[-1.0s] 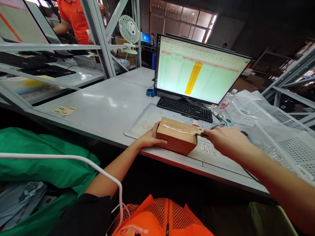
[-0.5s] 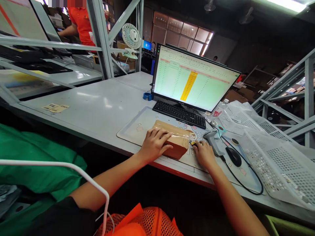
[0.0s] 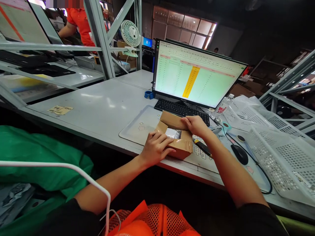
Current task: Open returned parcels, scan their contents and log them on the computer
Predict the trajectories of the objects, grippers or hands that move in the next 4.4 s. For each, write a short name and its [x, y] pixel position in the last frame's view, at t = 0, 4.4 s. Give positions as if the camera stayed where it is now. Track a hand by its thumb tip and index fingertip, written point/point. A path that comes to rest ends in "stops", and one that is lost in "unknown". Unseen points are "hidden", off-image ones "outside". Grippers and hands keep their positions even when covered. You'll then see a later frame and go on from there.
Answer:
right hand: [180, 120]/[184, 127] [225, 159]/[224, 152]

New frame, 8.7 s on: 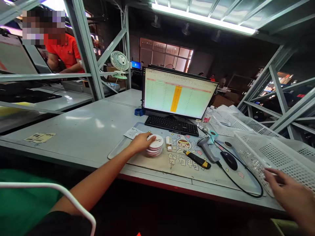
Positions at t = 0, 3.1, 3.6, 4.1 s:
right hand: [257, 168]/[255, 168] [188, 168]/[192, 167] unknown

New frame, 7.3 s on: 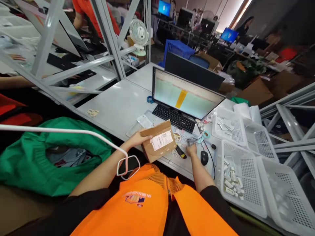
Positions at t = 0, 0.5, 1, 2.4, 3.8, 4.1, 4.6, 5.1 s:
cardboard box with white shipping label: [158, 141] [166, 141] [156, 147] [150, 124] hidden hidden hidden hidden
grey barcode scanner: [192, 141] [180, 151] [188, 146] hidden hidden hidden hidden hidden
left hand: [152, 138]/[151, 133] [162, 138]/[161, 132] [149, 142]/[148, 137] [141, 137]/[142, 135] outside outside unknown
right hand: [186, 145]/[189, 145] [183, 157]/[182, 155] [187, 150]/[190, 145] [175, 123]/[178, 119] unknown

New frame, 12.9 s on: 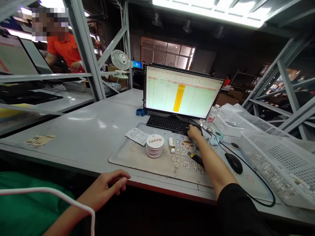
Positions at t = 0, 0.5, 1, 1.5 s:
round white and pink cosmetic case: [155, 144] [155, 144] [155, 136] [169, 147]
left hand: [127, 177]/[129, 180] [148, 141]/[149, 141] [160, 141]/[156, 132] [164, 140]/[166, 138]
right hand: [189, 131]/[188, 129] [188, 131]/[187, 127] [182, 150]/[181, 145] [204, 152]/[208, 146]

